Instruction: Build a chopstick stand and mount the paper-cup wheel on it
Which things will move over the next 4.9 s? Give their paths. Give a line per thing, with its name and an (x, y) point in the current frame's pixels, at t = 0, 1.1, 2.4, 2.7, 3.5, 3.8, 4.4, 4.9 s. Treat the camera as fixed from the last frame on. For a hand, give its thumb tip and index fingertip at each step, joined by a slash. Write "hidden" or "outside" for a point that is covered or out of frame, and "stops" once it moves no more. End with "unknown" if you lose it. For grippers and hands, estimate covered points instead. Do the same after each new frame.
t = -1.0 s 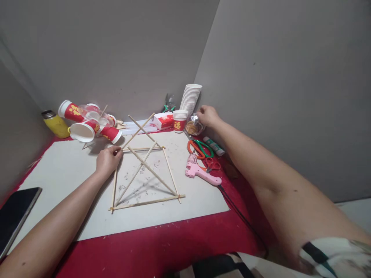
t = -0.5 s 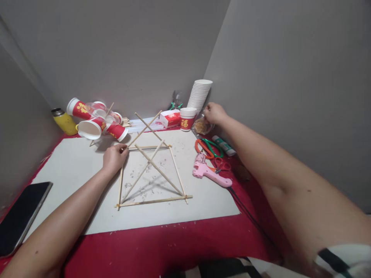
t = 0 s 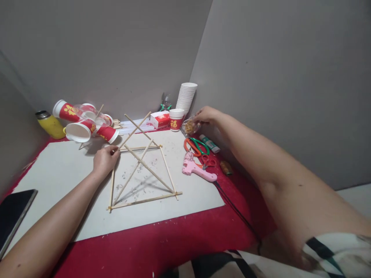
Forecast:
pink hot glue gun: (197, 169) (197, 169) (197, 169) (195, 166) (203, 145) (204, 145) (207, 148) (207, 148)

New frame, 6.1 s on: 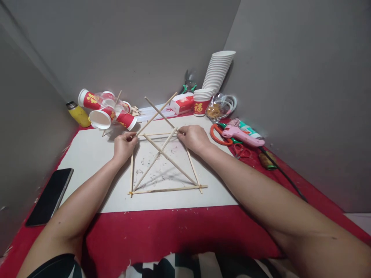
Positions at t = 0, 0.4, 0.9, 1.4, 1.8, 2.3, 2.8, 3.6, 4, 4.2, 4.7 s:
left hand: (136, 138)/(137, 134) (137, 138)/(137, 135) (137, 139)/(137, 135) (137, 139)/(135, 134) (137, 140)/(136, 137) (137, 140)/(136, 136) (137, 140)/(136, 136) (135, 137)/(135, 136) (134, 137)/(135, 136) (134, 137)/(135, 136) (131, 133)/(131, 140)
right hand: (179, 134)/(177, 134) (180, 134)/(178, 135) (180, 133)/(178, 134) (179, 134)/(178, 135) (179, 134)/(178, 136) (179, 136)/(178, 133) (179, 134)/(180, 131) (178, 132)/(181, 127) (178, 128)/(179, 125) (179, 126)/(179, 125) (185, 121)/(183, 128)

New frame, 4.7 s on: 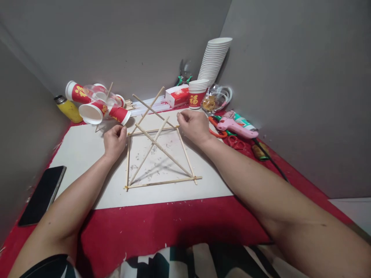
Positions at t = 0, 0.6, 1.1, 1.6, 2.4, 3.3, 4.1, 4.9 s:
left hand: (124, 128)/(125, 135) (123, 130)/(122, 132) (123, 132)/(126, 131) (125, 133)/(128, 133) (125, 133)/(128, 135) (126, 131)/(121, 139) (131, 135)/(132, 129) (132, 135)/(133, 132)

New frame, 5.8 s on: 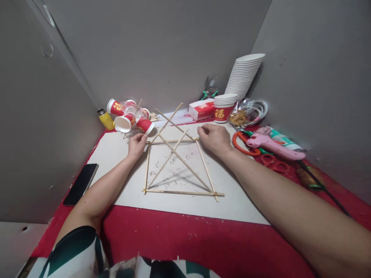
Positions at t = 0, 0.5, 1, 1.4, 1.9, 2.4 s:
red paper-cup wheel: (129, 117) (129, 117) (129, 117) (129, 117) (127, 115) (112, 98)
left hand: (146, 136)/(147, 138) (135, 131)/(132, 132) (137, 130)/(131, 128) (137, 127)/(134, 126) (135, 124)/(134, 124) (125, 114)/(122, 114)

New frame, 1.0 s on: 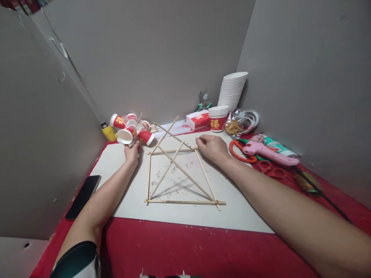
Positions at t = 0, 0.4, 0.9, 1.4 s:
red paper-cup wheel: (131, 130) (131, 129) (130, 128) (117, 114)
left hand: (139, 141)/(134, 140) (139, 138)/(136, 137) (138, 136)/(136, 136) (128, 127)/(125, 127)

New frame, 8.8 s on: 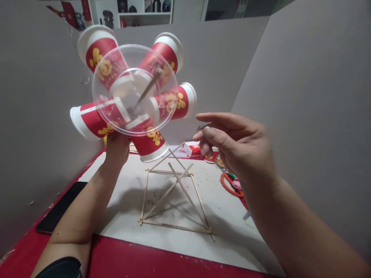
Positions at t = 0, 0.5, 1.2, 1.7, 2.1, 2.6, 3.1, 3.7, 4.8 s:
red paper-cup wheel: hidden (148, 104) (168, 112) (172, 109) (170, 98) (187, 114) (185, 114) (187, 129) (185, 157)
chopstick stand: (173, 189) (173, 189) (173, 189) (173, 189) (173, 189) (174, 188) (174, 189) (175, 192) (176, 198)
right hand: (201, 128)/(196, 119) (210, 131)/(210, 126) (244, 127)/(234, 134) (261, 128)/(254, 125) (227, 148)/(218, 155) (179, 184)/(176, 182) (179, 185)/(177, 186) (180, 190)/(177, 190) (183, 196)/(179, 197)

